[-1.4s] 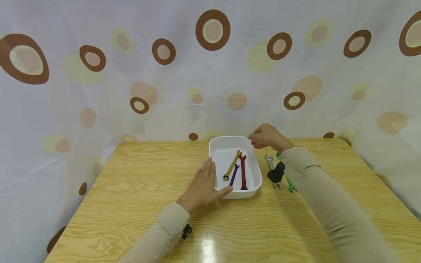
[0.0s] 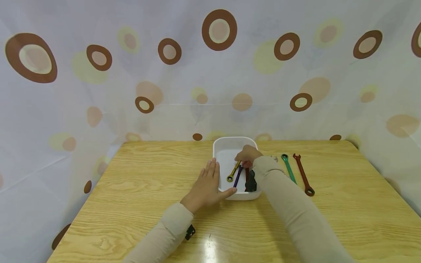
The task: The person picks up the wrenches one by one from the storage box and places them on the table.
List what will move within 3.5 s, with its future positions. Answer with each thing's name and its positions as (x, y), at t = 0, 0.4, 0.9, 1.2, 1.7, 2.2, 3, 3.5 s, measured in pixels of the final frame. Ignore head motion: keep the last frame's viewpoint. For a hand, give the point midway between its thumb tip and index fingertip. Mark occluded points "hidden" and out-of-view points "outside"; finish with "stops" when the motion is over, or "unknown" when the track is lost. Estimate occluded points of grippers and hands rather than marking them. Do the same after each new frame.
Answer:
gold wrench: (236, 167) (234, 166) (233, 167) (233, 167) (234, 167) (234, 164) (237, 150) (279, 146)
right hand: (242, 159) (239, 161) (239, 161) (238, 163) (239, 164) (239, 163) (241, 151) (276, 146)

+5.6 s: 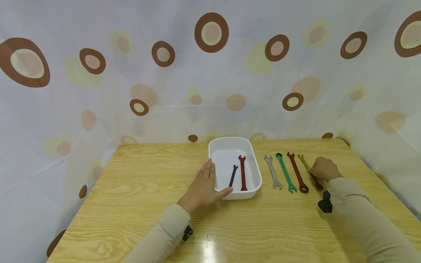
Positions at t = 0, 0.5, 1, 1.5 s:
right hand: (312, 170) (312, 171) (312, 171) (289, 153)

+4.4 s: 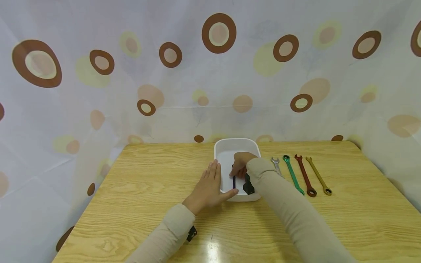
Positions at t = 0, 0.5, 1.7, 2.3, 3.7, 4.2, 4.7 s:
purple wrench: (234, 178) (235, 179) (236, 176) (235, 165) hidden hidden (332, 177)
right hand: (238, 173) (240, 175) (239, 174) (237, 161) unknown

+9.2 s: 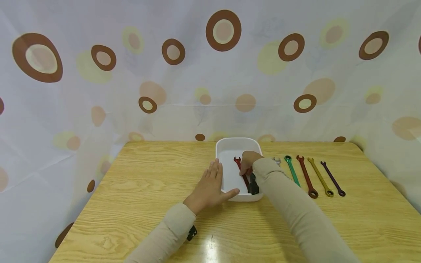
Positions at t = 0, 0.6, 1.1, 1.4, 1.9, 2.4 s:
red wrench: (244, 176) (243, 175) (243, 174) (239, 172) (237, 164) (248, 157)
right hand: (245, 171) (245, 171) (244, 173) (240, 169) (238, 161) (247, 153)

